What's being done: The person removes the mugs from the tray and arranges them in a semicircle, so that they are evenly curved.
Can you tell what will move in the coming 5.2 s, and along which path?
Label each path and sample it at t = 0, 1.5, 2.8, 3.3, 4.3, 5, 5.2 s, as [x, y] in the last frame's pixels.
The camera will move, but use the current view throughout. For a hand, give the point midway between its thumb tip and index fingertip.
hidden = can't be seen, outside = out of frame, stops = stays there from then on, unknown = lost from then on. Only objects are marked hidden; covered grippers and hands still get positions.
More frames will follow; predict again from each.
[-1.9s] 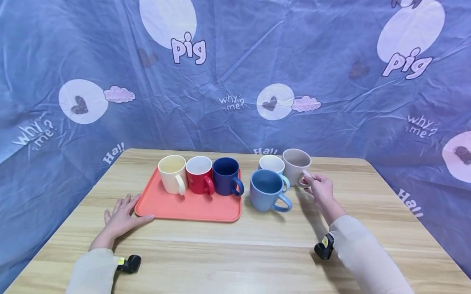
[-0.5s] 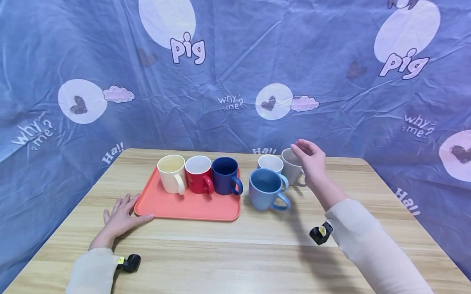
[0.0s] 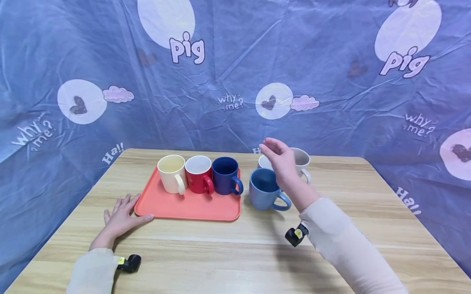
dark navy blue mug: [225, 176] [225, 176] [225, 175] [225, 177] [226, 160] [239, 137] [247, 132]
right hand: [268, 142] [236, 177] [233, 186] [231, 190] [236, 175] [253, 151] [262, 145]

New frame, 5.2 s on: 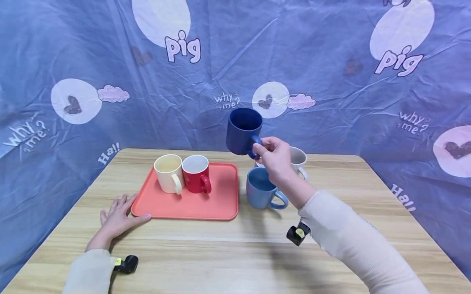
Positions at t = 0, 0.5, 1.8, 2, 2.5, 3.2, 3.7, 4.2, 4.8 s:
dark navy blue mug: [244, 131] [283, 123] [331, 143] [329, 150] [320, 160] [317, 168] [316, 170] stops
right hand: [259, 144] [299, 137] [347, 153] [344, 159] [335, 169] [330, 177] stops

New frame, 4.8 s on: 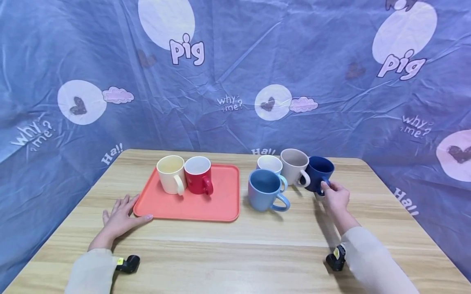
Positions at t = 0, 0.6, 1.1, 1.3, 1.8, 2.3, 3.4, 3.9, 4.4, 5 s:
red mug with white interior: [198, 175] [198, 175] [198, 175] [198, 175] [198, 175] [198, 175] [198, 175] [201, 179] [203, 183] [202, 180]
right hand: [332, 182] [336, 156] [296, 137] [277, 137] [230, 156] [216, 173] [209, 183] [211, 188] [213, 193] [215, 188]

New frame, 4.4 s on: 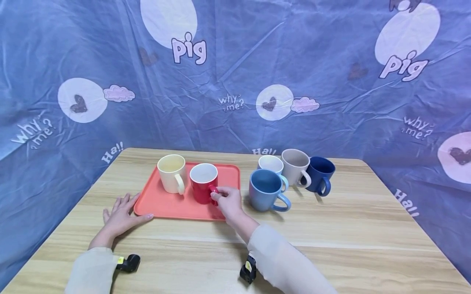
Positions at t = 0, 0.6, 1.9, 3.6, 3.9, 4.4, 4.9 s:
red mug with white interior: [204, 183] [203, 179] [280, 143] hidden [358, 179] [351, 187] [347, 189]
right hand: [214, 193] [216, 188] [302, 153] unknown

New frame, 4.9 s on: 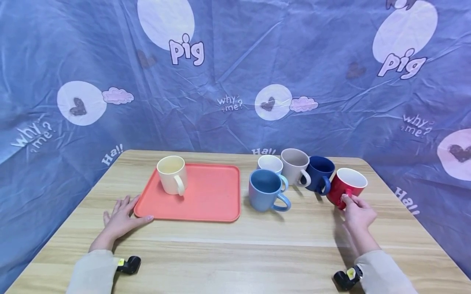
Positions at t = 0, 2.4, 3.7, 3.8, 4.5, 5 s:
right hand: [353, 194] [355, 161] [239, 143] [231, 145] [194, 172] [187, 182]

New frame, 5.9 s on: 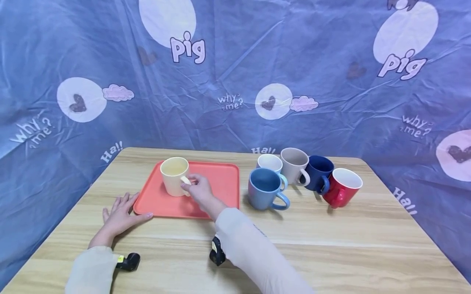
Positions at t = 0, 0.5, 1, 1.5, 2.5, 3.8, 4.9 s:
cream yellow mug: [175, 176] [181, 180] [190, 182] [198, 182] [233, 199] [263, 217] [260, 216]
right hand: [184, 183] [194, 185] [203, 186] [216, 186] [256, 204] [290, 223] [286, 224]

